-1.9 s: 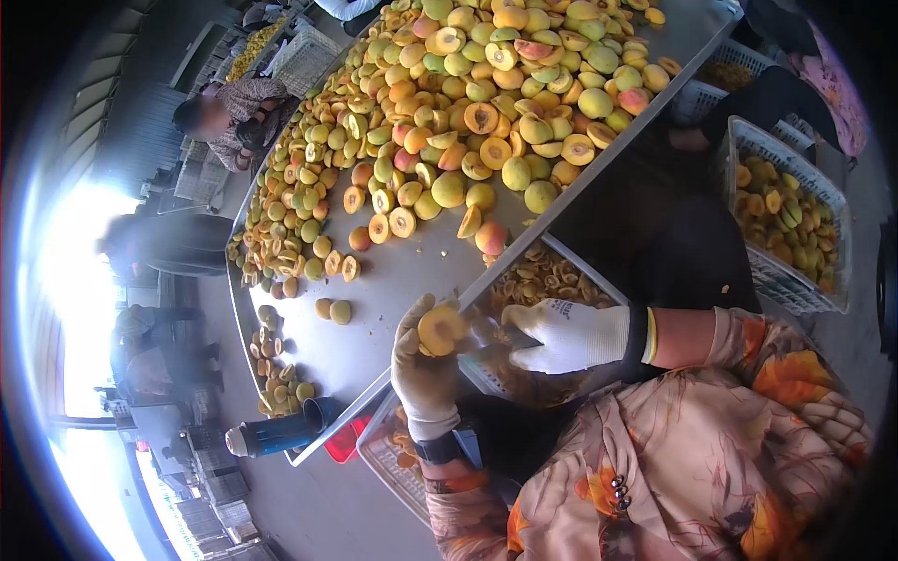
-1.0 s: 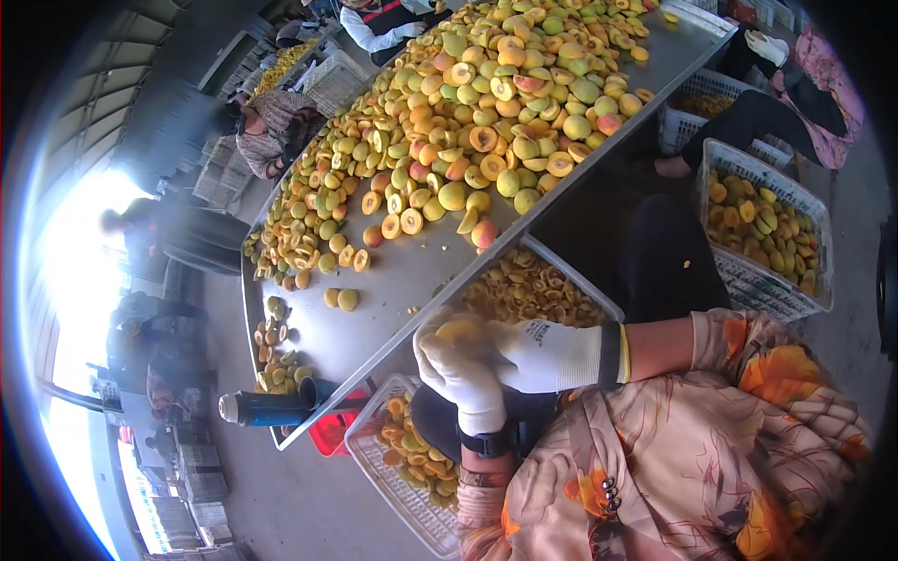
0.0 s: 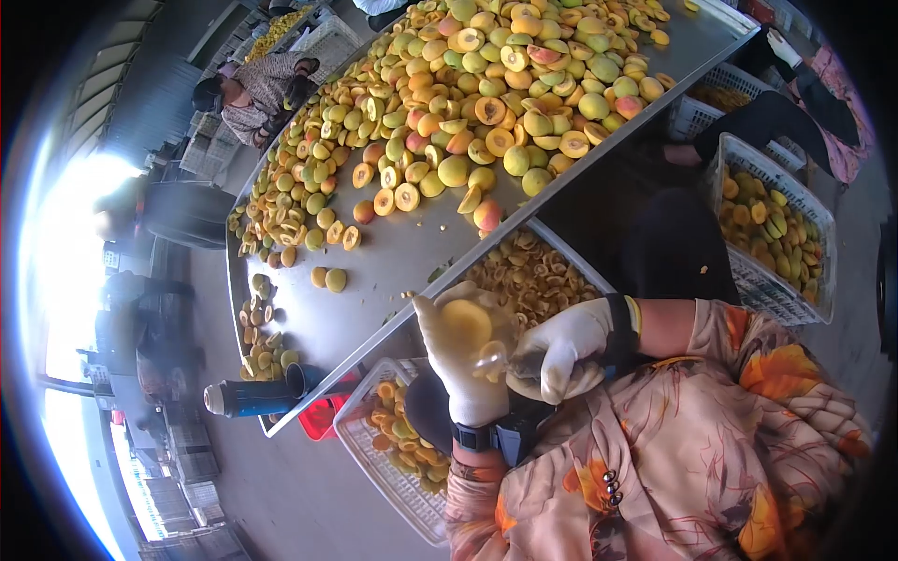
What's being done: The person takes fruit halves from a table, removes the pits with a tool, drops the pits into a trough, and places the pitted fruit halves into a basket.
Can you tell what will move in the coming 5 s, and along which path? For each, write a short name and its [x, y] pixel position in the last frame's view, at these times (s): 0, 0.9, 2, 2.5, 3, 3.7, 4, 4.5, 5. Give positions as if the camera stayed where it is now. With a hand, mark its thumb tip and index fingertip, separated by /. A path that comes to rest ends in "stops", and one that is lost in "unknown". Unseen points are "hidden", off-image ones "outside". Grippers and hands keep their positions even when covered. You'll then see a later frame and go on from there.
metal pitting tool: [508, 366] [519, 321] [503, 329] [507, 346] [524, 343] [522, 313] [501, 272] [503, 349] [498, 357]
yellow peach half: [470, 199] [462, 197] [468, 303] [479, 318] [368, 399] hidden hidden hidden hidden
red-blushed peach half: [487, 215] [487, 215] [487, 215] [487, 215] [487, 215] [480, 205] [452, 257] [468, 341] [460, 336]
left hand: [413, 301]/[472, 296] [465, 194]/[446, 199] [431, 303]/[453, 274] [437, 303]/[468, 285] [337, 391]/[360, 376] [491, 197]/[470, 191] [442, 268]/[441, 237] [436, 332]/[450, 308] [435, 340]/[442, 317]
right hand: [552, 400]/[555, 393] [552, 339]/[545, 331] [501, 348]/[484, 312] [512, 375]/[495, 366] [555, 353]/[549, 339] [550, 328]/[541, 319] [511, 303]/[508, 285] [509, 366]/[502, 344] [500, 369]/[491, 350]

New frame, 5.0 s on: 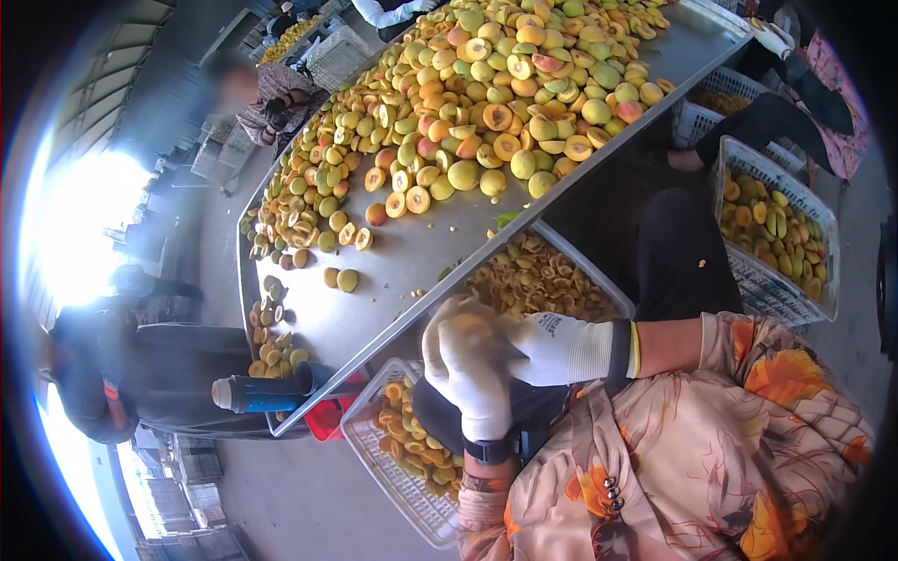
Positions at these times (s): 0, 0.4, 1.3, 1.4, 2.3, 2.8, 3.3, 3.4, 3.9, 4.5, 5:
metal pitting tool: [505, 346] [499, 339] [497, 320] [497, 319] [523, 318] [505, 323] [500, 322] [499, 322] [500, 327] [506, 335] [527, 329]
red-blushed peach half: [469, 323] [463, 301] [473, 276] [474, 273] [459, 290] [454, 314] [447, 315] [450, 315] [449, 306] [459, 291] hidden
left hand: [444, 325]/[451, 305] [439, 307]/[452, 291] [445, 288]/[455, 274] [445, 283]/[457, 270] [432, 302]/[438, 274] [470, 325]/[437, 296] [443, 329]/[430, 303] [447, 329]/[432, 304] [456, 323]/[437, 295] [467, 309]/[446, 288] [372, 410]/[363, 398]
right hand: [507, 358]/[498, 340] [492, 356]/[480, 343] [498, 339]/[487, 337] [504, 338]/[497, 339] [547, 338]/[534, 317] [519, 334]/[517, 318] [500, 340]/[506, 319] [497, 338]/[506, 318] [501, 350]/[494, 331] [511, 362]/[495, 352] [550, 335]/[547, 323]

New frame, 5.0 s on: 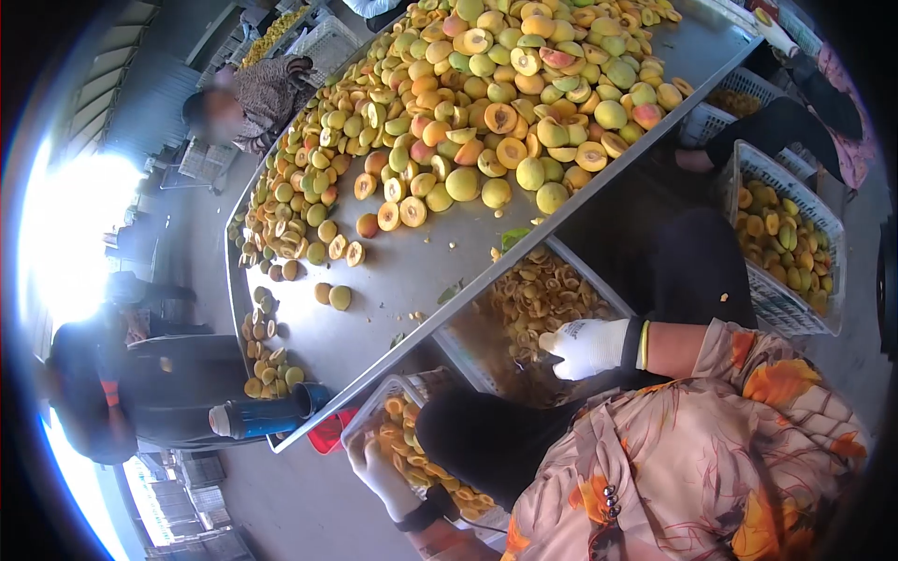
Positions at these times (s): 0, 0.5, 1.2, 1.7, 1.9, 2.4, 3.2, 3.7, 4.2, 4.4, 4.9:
metal pitting tool: [536, 360] [545, 356] [508, 345] [512, 399] [508, 397] [502, 387] [510, 378] [506, 392] [546, 340] [537, 348] [527, 317]
large yellow-green peach half: [463, 184] [463, 177] [469, 349] [469, 381] [469, 375] [469, 357] [489, 343] [422, 389] hidden hidden hidden
yellow-orange peach half: [413, 212] [413, 212] [413, 212] [413, 212] [413, 212] [413, 212] [413, 212] [413, 212] [413, 212] [413, 211] [424, 256]
left hand: [375, 442]/[365, 428] [478, 186]/[447, 170] [447, 374]/[448, 314] [438, 387]/[454, 355] [432, 385]/[452, 352] [428, 361]/[450, 339] [457, 337]/[484, 318] [377, 378]/[408, 356] [396, 261]/[378, 248] [423, 212]/[402, 201] [425, 249]/[421, 246]
right hand: [560, 368]/[556, 353] [568, 362]/[565, 356] [517, 375]/[517, 345] [513, 413]/[505, 386] [510, 412]/[498, 381] [508, 415]/[478, 384] [529, 420]/[534, 415] [550, 437]/[545, 430] [566, 349]/[567, 341] [556, 351]/[556, 345] [533, 337]/[533, 320]

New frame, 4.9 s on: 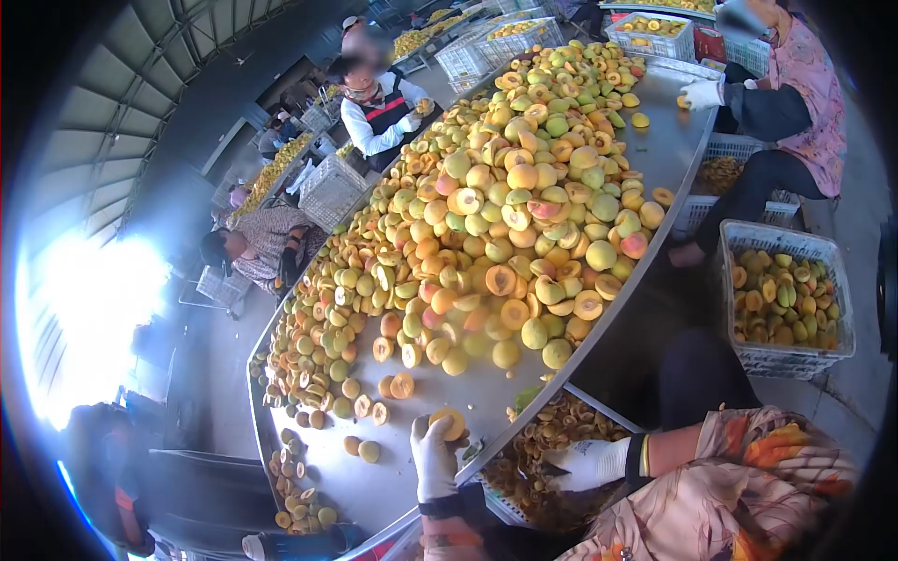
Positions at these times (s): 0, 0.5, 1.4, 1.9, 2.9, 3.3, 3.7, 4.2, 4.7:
metal pitting tool: [544, 467] [535, 523] [543, 546] [558, 497] [525, 479] [538, 533] [544, 549] [538, 551] [556, 494]
yellow-orange peach half: [446, 424] [496, 520] [515, 530] hidden hidden hidden hidden hidden hidden
orange peach half: [403, 386] [403, 386] [403, 386] [403, 386] [448, 455] [501, 526] [515, 555] [476, 545] hidden
left hand: [446, 420]/[442, 415] [463, 522]/[484, 492] [480, 529]/[508, 506] [408, 552]/[398, 548] [448, 452]/[447, 433] [466, 527]/[480, 496] [477, 558]/[488, 523] [461, 537]/[463, 514] [375, 448]/[364, 446]
right hand: [551, 484]/[550, 467] [539, 538]/[540, 519] outside [579, 501]/[575, 491] [537, 498]/[536, 479] [534, 540]/[521, 522] outside/[525, 550] outside [580, 500]/[572, 492]

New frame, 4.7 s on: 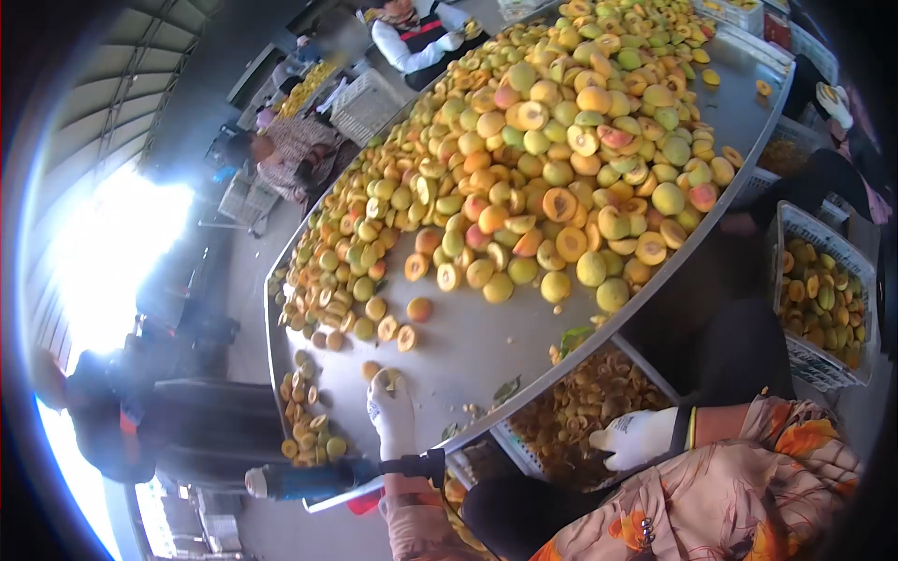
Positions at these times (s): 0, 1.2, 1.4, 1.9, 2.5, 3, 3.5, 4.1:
metal pitting tool: [589, 452] [584, 504] [580, 515] [576, 527] [573, 512] [564, 516] [591, 444] [587, 436]
small yellow peach half: [406, 338] [543, 492] [551, 522] [547, 531] [553, 520] [457, 539] hidden hidden
left hand: [399, 379]/[386, 375] [503, 501]/[528, 459] [518, 535]/[535, 494] [509, 539]/[540, 508] [509, 524]/[556, 492] [447, 525]/[454, 512] [398, 480]/[385, 476] [400, 328]/[387, 332]
right hand: [613, 462]/[605, 452] [575, 523]/[564, 496] [572, 531]/[560, 511] [589, 554]/[562, 534] [583, 544]/[567, 528] [591, 542]/[589, 531] [606, 451]/[608, 437] [601, 449]/[601, 439]

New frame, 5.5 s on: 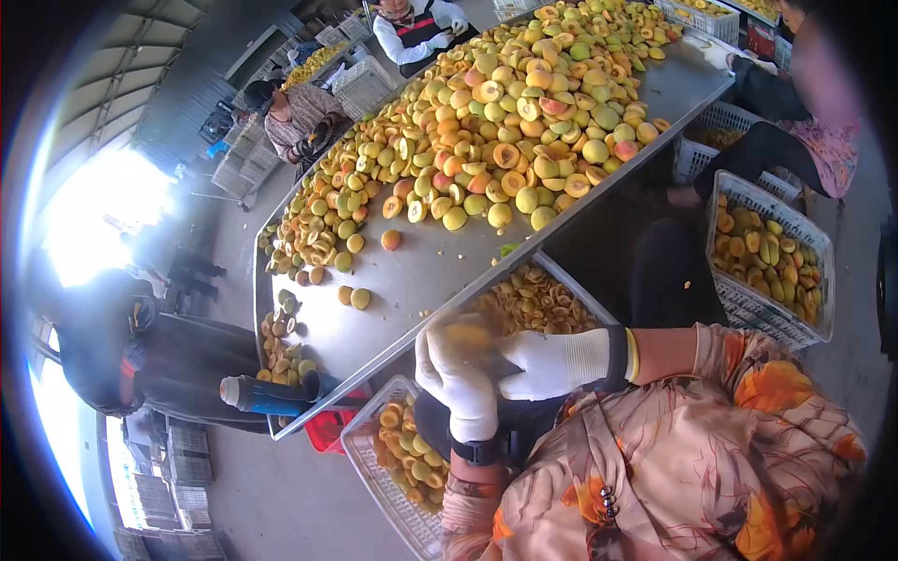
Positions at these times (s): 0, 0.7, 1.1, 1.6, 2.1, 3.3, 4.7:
metal pitting tool: [498, 365] [500, 346] [516, 345] [530, 344] [512, 295] [513, 341] [502, 326]
yellow-green peach half: [455, 217] [455, 217] [455, 217] [445, 205] [460, 273] [478, 324] [485, 306]
left hand: [430, 328]/[453, 313] [431, 307]/[466, 293] [387, 387]/[380, 386] [466, 212]/[451, 211] [443, 278]/[454, 255] [445, 319]/[464, 300] [455, 287]/[482, 281]
right hand: [495, 388]/[470, 368] [522, 380]/[519, 381] [534, 351]/[530, 344] [546, 351]/[545, 347] [519, 316]/[522, 299] [511, 358]/[499, 334] [528, 363]/[530, 362]

